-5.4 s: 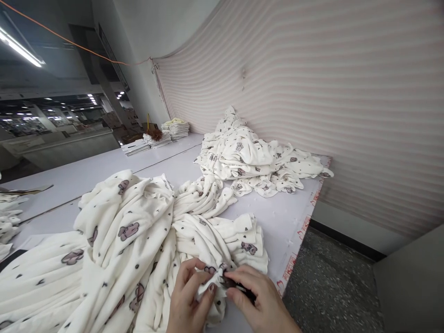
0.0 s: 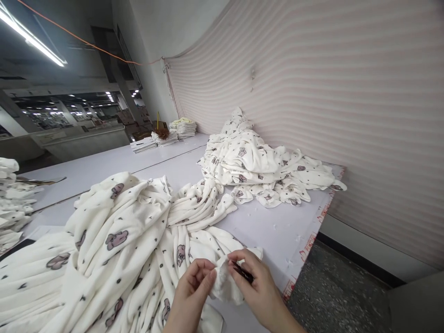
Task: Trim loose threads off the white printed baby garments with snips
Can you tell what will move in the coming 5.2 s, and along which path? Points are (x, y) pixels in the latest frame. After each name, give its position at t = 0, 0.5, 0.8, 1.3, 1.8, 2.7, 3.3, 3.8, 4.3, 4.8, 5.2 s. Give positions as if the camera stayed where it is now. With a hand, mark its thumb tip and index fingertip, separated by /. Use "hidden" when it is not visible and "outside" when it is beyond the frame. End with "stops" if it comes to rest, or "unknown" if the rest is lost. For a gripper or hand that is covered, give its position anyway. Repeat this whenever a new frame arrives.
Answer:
black thread snips: (242, 272) (245, 272) (242, 282) (261, 262) (255, 247) (251, 258) (253, 275) (234, 271) (240, 273) (239, 283) (242, 290)
white printed baby garment: (214, 261) (213, 261) (212, 259) (205, 264) (218, 258) (215, 252) (213, 257) stops
left hand: (216, 266)/(215, 270) (222, 271)/(222, 275) (228, 274)/(226, 278) (187, 241)/(189, 246) (229, 259)/(235, 261) (238, 278)/(228, 264) (220, 269)/(218, 267) (216, 271)/(218, 268) (227, 280)/(228, 275) (227, 273)/(227, 275) (227, 290)/(222, 273)
right hand: (230, 268)/(227, 259) (231, 271)/(229, 269) (229, 280)/(224, 275) (258, 267)/(251, 251) (249, 241)/(247, 251) (241, 246)/(241, 262) (242, 274)/(239, 262) (227, 267)/(225, 276) (231, 268)/(231, 273) (236, 286)/(228, 275) (236, 290)/(227, 264)

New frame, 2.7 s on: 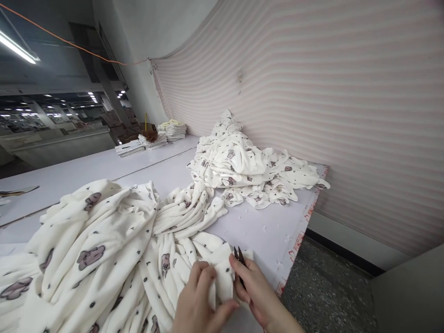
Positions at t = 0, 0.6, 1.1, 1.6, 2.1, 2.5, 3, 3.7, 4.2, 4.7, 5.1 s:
black thread snips: (240, 264) (241, 283) (223, 280) (228, 281) (228, 292) (230, 300) (239, 308) (242, 292) (240, 255) (255, 278) (243, 278)
white printed baby garment: (203, 261) (201, 266) (197, 267) (199, 268) (199, 268) (200, 267) (198, 272) (179, 275) (201, 262) stops
left hand: (227, 286)/(217, 273) (208, 279)/(206, 277) (203, 282)/(206, 278) (214, 291)/(217, 284) (214, 283)/(215, 285) (215, 301)/(210, 283) (203, 306)/(211, 309) (148, 237)/(154, 234) (229, 283)/(225, 263) (211, 281)/(217, 278) (215, 279)/(216, 281)
right hand: (230, 252)/(230, 269) (230, 282)/(227, 270) (215, 277)/(213, 287) (220, 277)/(219, 282) (225, 296)/(217, 285) (225, 301)/(216, 273) (230, 315)/(224, 300) (252, 297)/(239, 284) (232, 250)/(232, 263) (243, 278)/(240, 268) (237, 276)/(229, 262)

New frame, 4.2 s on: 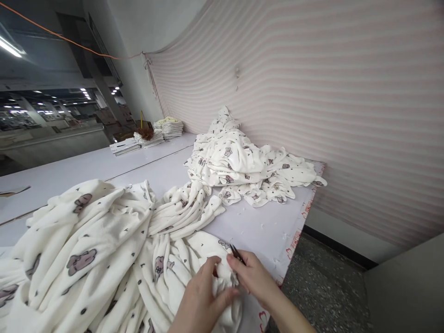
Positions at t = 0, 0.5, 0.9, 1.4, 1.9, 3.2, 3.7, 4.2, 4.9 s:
black thread snips: (237, 256) (252, 279) (240, 280) (228, 276) (231, 269) (247, 277) (243, 231) (242, 244) (233, 278)
white printed baby garment: (198, 264) (200, 266) (199, 263) (197, 261) (197, 259) (183, 264) (190, 258) (197, 258) (195, 263)
left hand: (226, 285)/(222, 264) (208, 284)/(214, 280) (212, 282)/(212, 283) (213, 276)/(217, 272) (214, 273)/(215, 269) (159, 232)/(162, 232) (182, 268)/(186, 263) (206, 271)/(208, 277) (199, 284)/(201, 291)
right hand: (229, 251)/(229, 265) (240, 280)/(237, 269) (234, 277)/(226, 264) (224, 275)/(215, 262) (220, 266)/(218, 270) (236, 277)/(229, 261) (236, 230)/(235, 243) (232, 241)/(234, 252) (228, 278)/(221, 272)

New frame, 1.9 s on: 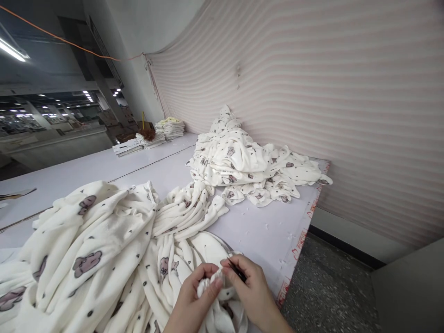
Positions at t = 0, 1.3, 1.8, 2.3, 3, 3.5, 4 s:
black thread snips: (237, 271) (254, 279) (248, 232) (247, 245) (239, 280) stops
white printed baby garment: (203, 261) (188, 266) (195, 259) (202, 259) (200, 264) stops
left hand: (220, 275)/(221, 270) (165, 233)/(167, 233) (188, 270)/(191, 264) (212, 273)/(214, 279) (205, 286)/(207, 293) (206, 285)/(207, 293) (210, 284)/(210, 294)
right hand: (226, 268)/(224, 272) (243, 279)/(235, 262) (241, 231)/(241, 244) (238, 242)/(240, 253) (234, 280)/(227, 274) (233, 285)/(225, 275) (230, 279)/(224, 280)

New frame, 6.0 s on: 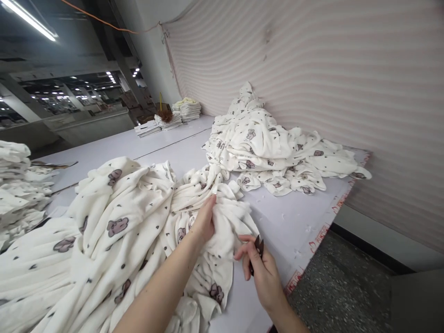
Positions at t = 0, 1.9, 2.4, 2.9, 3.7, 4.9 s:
black thread snips: (257, 253) hidden (219, 199) outside (290, 313) outside
white printed baby garment: hidden (205, 224) (199, 251) (215, 312) (228, 314) (222, 315)
right hand: (251, 241)/(240, 240) (185, 188)/(186, 183) (212, 203)/(216, 198) outside/(252, 323) (273, 312)/(273, 305) outside

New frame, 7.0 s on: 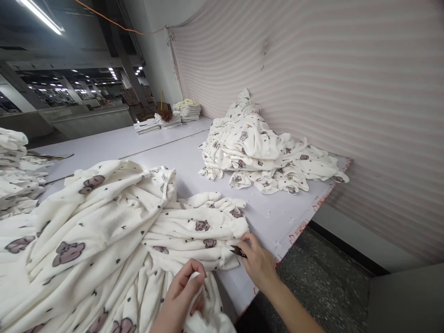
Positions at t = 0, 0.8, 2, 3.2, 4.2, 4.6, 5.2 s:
black thread snips: (239, 252) (247, 286) (233, 271) (249, 255) (243, 273) (240, 266) (234, 258)
white printed baby garment: (194, 254) (191, 264) (186, 262) (200, 241) (197, 244) (199, 244) (193, 249)
left hand: (205, 271)/(204, 285) (210, 290)/(220, 288) (217, 273)/(218, 278) (226, 251)/(231, 248) (214, 267)/(219, 280) (219, 266)/(218, 269) (224, 263)/(224, 267)
right hand: (238, 253)/(236, 245) (240, 287)/(232, 278) (224, 272)/(222, 275) (242, 251)/(237, 251) (236, 272)/(227, 266) (236, 266)/(230, 257) (227, 256)/(226, 262)

